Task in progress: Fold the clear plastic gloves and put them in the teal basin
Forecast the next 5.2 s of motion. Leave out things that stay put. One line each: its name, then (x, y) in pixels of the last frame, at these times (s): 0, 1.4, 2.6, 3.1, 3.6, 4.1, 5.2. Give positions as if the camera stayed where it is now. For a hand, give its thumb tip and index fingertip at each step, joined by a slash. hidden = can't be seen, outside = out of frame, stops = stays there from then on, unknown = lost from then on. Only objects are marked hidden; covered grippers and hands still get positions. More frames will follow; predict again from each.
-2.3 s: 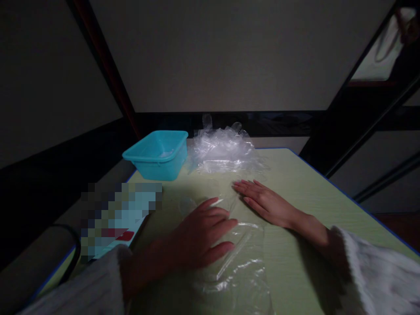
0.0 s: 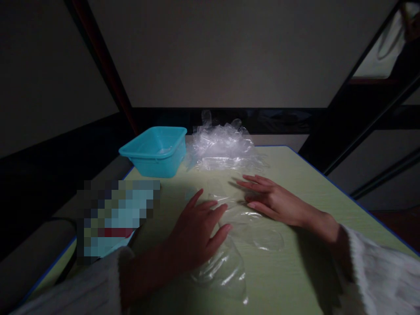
clear plastic glove: (223, 232) (226, 230) (228, 223) (227, 221) (228, 220) (230, 223) (230, 230)
left hand: (228, 226)/(231, 211) (228, 224)/(228, 220) (217, 228)/(214, 198) (215, 221)/(208, 200) (223, 223)/(222, 198) (228, 217)/(227, 201) (221, 220)/(221, 195)
right hand: (246, 206)/(242, 204) (244, 203)/(233, 193) (240, 211)/(233, 185) (243, 201)/(240, 188) (238, 202)/(229, 193) (234, 207)/(225, 190) (235, 198)/(231, 185)

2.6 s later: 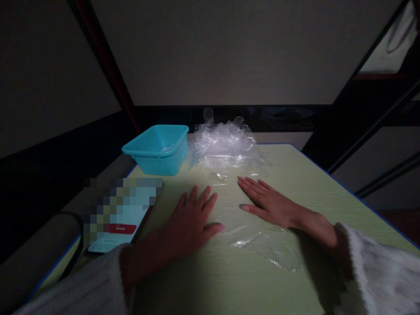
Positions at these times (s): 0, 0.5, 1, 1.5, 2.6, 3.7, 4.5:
left hand: (219, 225)/(216, 196) (217, 218)/(210, 197) (225, 220)/(224, 195) (230, 214)/(229, 199) (223, 217)/(223, 193) (205, 216)/(200, 190) (230, 232)/(235, 204)
right hand: (242, 209)/(235, 183) (245, 199)/(242, 186) (240, 200)/(231, 190) (236, 204)/(227, 187) (237, 196)/(233, 183) (235, 199)/(231, 182) (243, 192)/(236, 183)

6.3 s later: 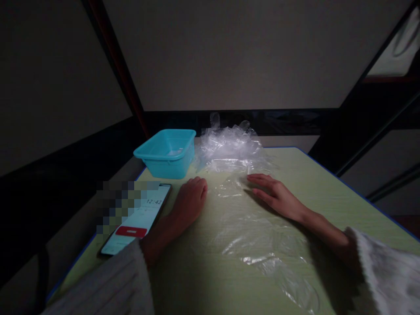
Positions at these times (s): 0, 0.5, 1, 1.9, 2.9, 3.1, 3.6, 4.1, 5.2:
clear plastic glove: (243, 226) (242, 228) (242, 229) (244, 227) (243, 220) (243, 221) (243, 218) stops
left hand: (202, 189)/(206, 195) (205, 195)/(213, 193) (203, 204)/(218, 191) (229, 229)/(232, 200) (224, 220)/(228, 192) (225, 220)/(227, 193) (228, 221)/(235, 197) (241, 244)/(251, 252) (239, 236)/(250, 232)
right hand: (251, 190)/(243, 181) (254, 189)/(254, 176) (264, 202)/(246, 193) (255, 232)/(240, 195) (267, 197)/(259, 177) (265, 205)/(253, 182) (267, 226)/(258, 218) (308, 293)/(302, 283) (269, 224)/(273, 230)

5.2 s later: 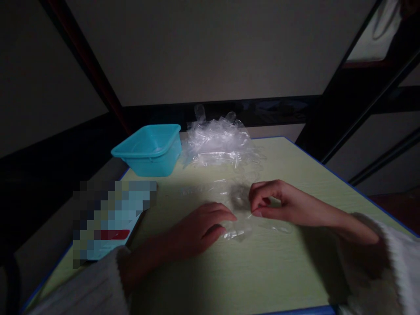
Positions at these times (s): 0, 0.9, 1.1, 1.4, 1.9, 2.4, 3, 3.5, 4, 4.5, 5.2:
left hand: (224, 228)/(236, 223) (233, 255)/(244, 229) (233, 257)/(244, 232) (233, 258)/(244, 233) (234, 258)/(244, 235) (233, 260)/(244, 233) (234, 259)/(244, 234) (219, 216)/(217, 191) (217, 215)/(216, 192) (216, 208)/(218, 187) (209, 205)/(209, 186)
right hand: (252, 214)/(256, 219) (246, 194)/(241, 195) (245, 198)/(241, 196) (245, 201)/(237, 195) (247, 198)/(236, 188) (245, 196)/(237, 196) (244, 195)/(236, 195) (234, 214)/(224, 189) (233, 217)/(223, 187) (227, 215)/(220, 188) (226, 216)/(220, 189)

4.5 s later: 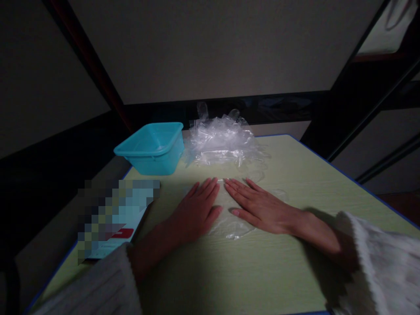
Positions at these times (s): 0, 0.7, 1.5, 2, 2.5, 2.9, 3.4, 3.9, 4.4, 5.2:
left hand: (219, 207)/(221, 187) (213, 204)/(212, 186) (214, 205)/(213, 185) (240, 264)/(250, 221) unknown
right hand: (231, 214)/(223, 187) (230, 216)/(223, 188) (253, 198)/(247, 171) (248, 202)/(241, 176) (247, 204)/(240, 177) (247, 204)/(241, 178) (247, 207)/(240, 179) (246, 205)/(238, 179) (248, 199)/(240, 176) (258, 189)/(242, 180)

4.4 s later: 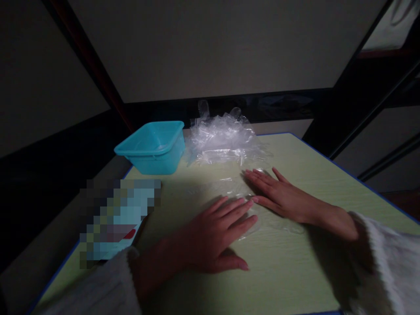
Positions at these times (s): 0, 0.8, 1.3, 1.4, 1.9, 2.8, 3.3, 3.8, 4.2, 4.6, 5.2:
clear plastic glove: (234, 205) (236, 206) (237, 215) (238, 219) (245, 230) (245, 232) (246, 231) (243, 231) (242, 228) (237, 224) (237, 224)
left hand: (252, 276)/(255, 220) (230, 227)/(229, 229) (241, 248)/(241, 239) (245, 258)/(246, 242) outside/(275, 272) outside/(263, 261) outside/(263, 265) (224, 217)/(234, 202) (214, 206)/(216, 184) (211, 201)/(207, 181) (210, 200)/(207, 180)
right hand: (251, 198)/(242, 176) (261, 189)/(245, 180) (261, 191)/(241, 177) (260, 192)/(240, 178) (252, 201)/(231, 187) (257, 198)/(235, 187) (252, 198)/(232, 186) (256, 196)/(235, 182) (259, 191)/(239, 177) (263, 188)/(244, 172) (262, 188)/(245, 175)

